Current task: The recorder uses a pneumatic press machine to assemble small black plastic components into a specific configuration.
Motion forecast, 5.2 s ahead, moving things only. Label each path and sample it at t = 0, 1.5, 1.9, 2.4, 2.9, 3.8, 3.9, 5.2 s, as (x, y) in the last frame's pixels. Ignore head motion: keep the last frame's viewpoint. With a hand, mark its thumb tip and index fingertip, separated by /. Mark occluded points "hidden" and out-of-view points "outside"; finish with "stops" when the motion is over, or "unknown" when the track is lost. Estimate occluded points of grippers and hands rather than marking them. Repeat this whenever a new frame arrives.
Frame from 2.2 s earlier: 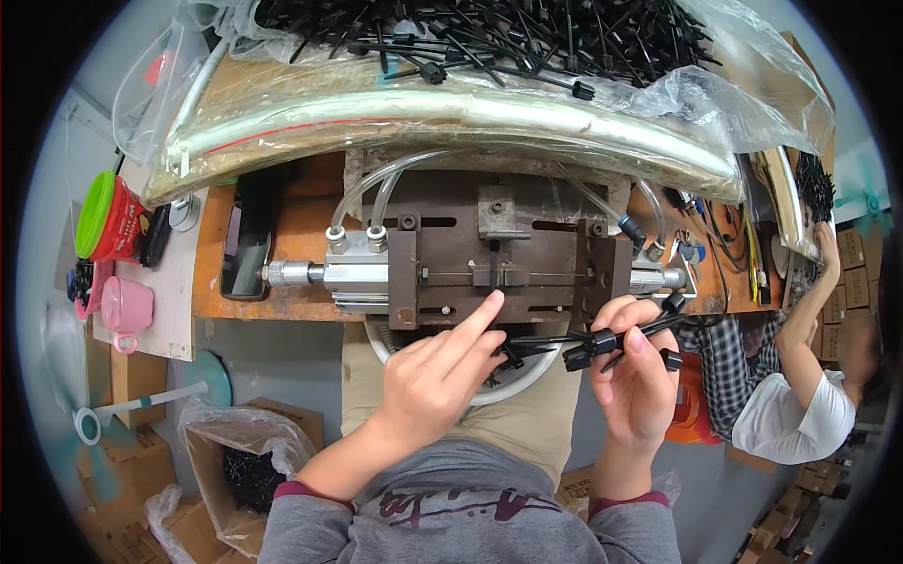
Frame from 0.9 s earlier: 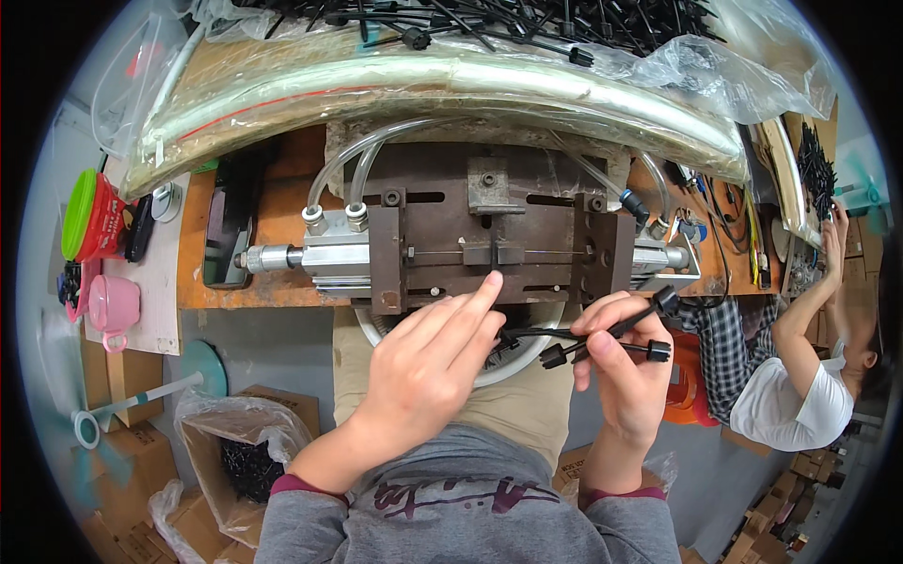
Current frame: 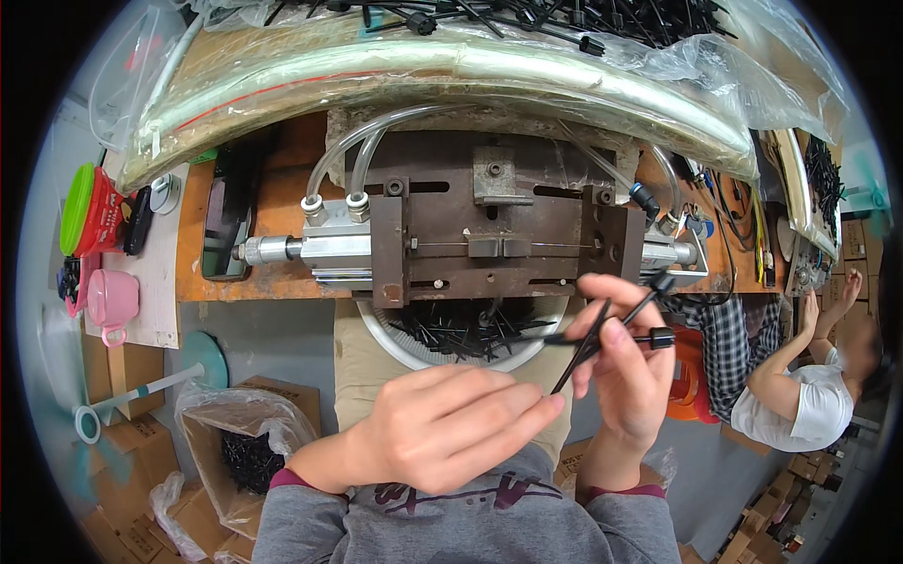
bunch of black plastic wands: (618, 330) (629, 327) (620, 334) (629, 317) (570, 261) (570, 296) (564, 291) hidden
black plastic wand: hidden (501, 250) (501, 236) (507, 303) hidden hidden hidden hidden
black plastic wand: hidden hidden hidden hidden (529, 331) (505, 237) (505, 236) (398, 373)
left hand: (506, 413)/(544, 384) (486, 340)/(491, 315) (491, 324)/(497, 299) (474, 391)/(480, 365) (488, 392)/(502, 344) (489, 323)/(497, 301) (488, 322)/(497, 300) (385, 450)/(380, 404)
right hand: (614, 322)/(597, 288) (617, 291)/(621, 263) (604, 315)/(630, 314) (597, 308)/(628, 320) (543, 306)/(559, 300) (546, 335)/(567, 312) (543, 330)/(561, 307) (515, 369)/(509, 356)

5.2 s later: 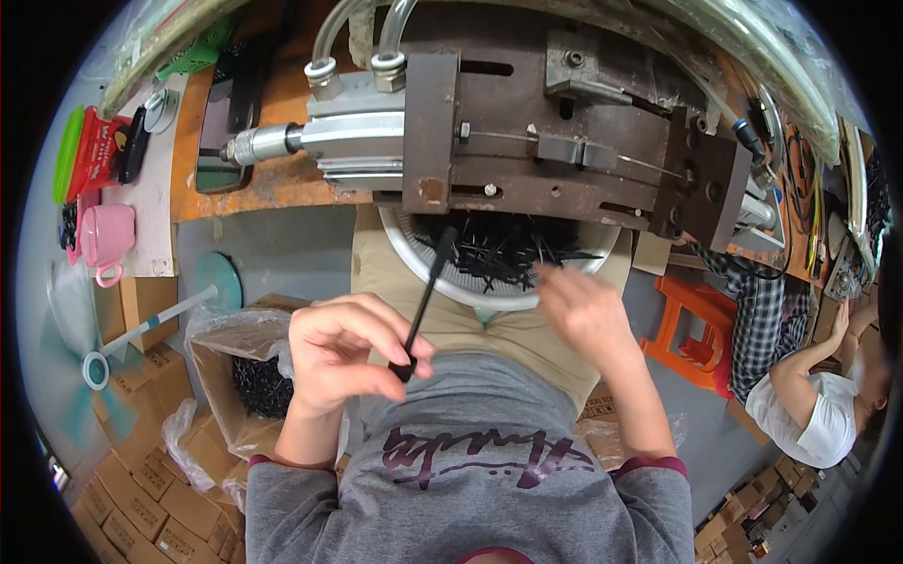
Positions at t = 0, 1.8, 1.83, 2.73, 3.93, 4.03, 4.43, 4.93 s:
black plastic wand: (425, 303) (411, 304) (413, 303) (422, 301) (525, 322) (517, 315) hidden hidden
black plastic wand: hidden (599, 215) (590, 209) (576, 147) hidden hidden hidden hidden
left hand: (401, 401)/(399, 342) (419, 318)/(455, 344) (419, 319)/(456, 343) (417, 331)/(480, 340) (511, 351)/(525, 366) (505, 348)/(517, 361) unknown
right hand: (555, 304)/(551, 290) (567, 279)/(601, 254) (563, 273)/(594, 249) (558, 242)/(578, 223) (560, 269)/(535, 267) (555, 268)/(533, 254) (592, 294)/(585, 261) (670, 289)/(665, 268)

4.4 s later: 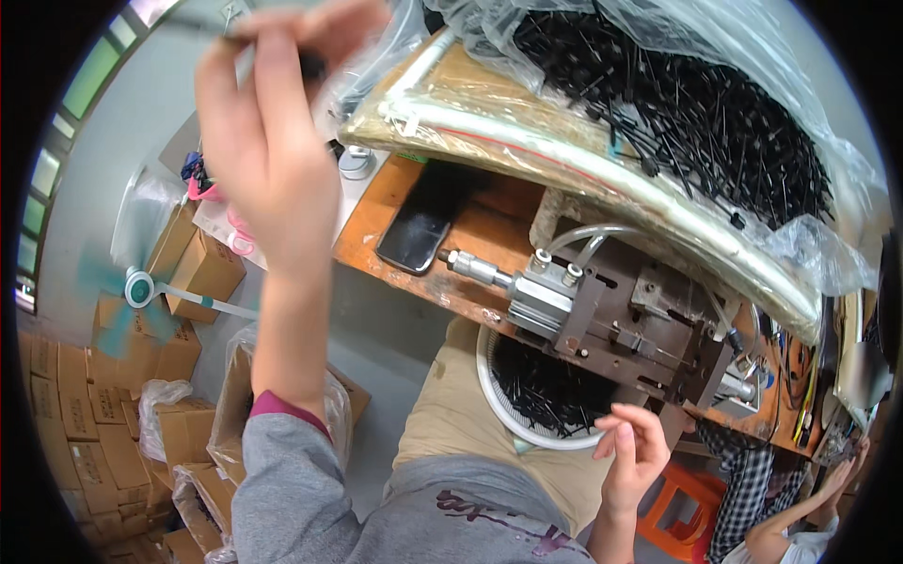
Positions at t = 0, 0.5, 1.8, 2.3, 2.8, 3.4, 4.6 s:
black plastic wand: hidden hidden (632, 365) (627, 333) hidden hidden hidden
black plastic wand: hidden hidden (659, 186) (630, 312) (629, 344) (627, 332) (628, 329)
bunch of black plastic wands: hidden hidden hidden hidden hidden (757, 219) (693, 181)
left hand: (278, 40)/(284, 22) outside (646, 198)/(660, 163) (586, 378)/(619, 348) (590, 409)/(613, 389) (597, 396)/(609, 379) (601, 395)/(613, 380)
right hand: (616, 425)/(616, 405) (663, 421)/(662, 409) (612, 416)/(624, 398) (609, 402)/(614, 378) (737, 203)/(739, 186) (763, 214)/(758, 210) (708, 186)/(701, 146)

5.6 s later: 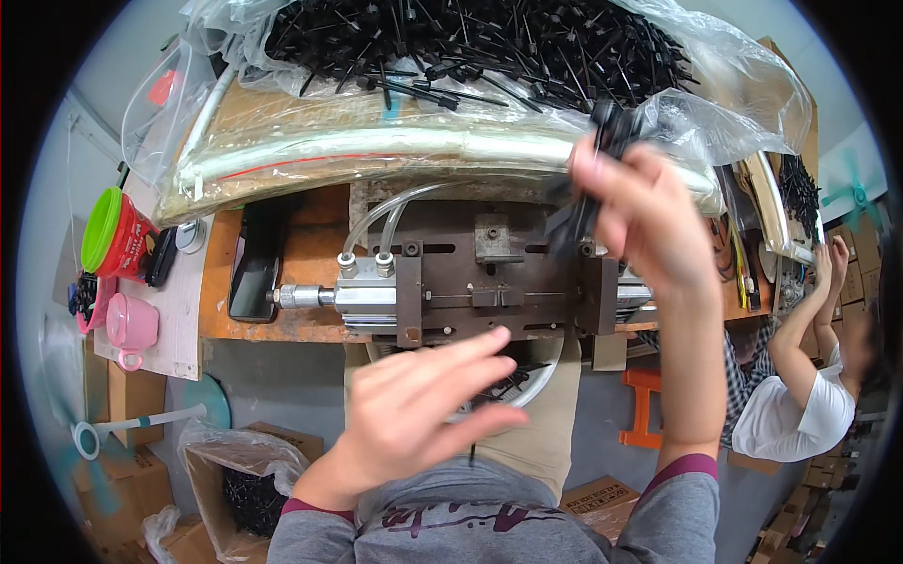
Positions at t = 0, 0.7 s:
bunch of black plastic wands: (593, 176) (596, 326)
left hand: (503, 408)/(498, 364) (491, 373)/(495, 351)
right hand: (583, 165)/(568, 163) (601, 328)/(596, 313)

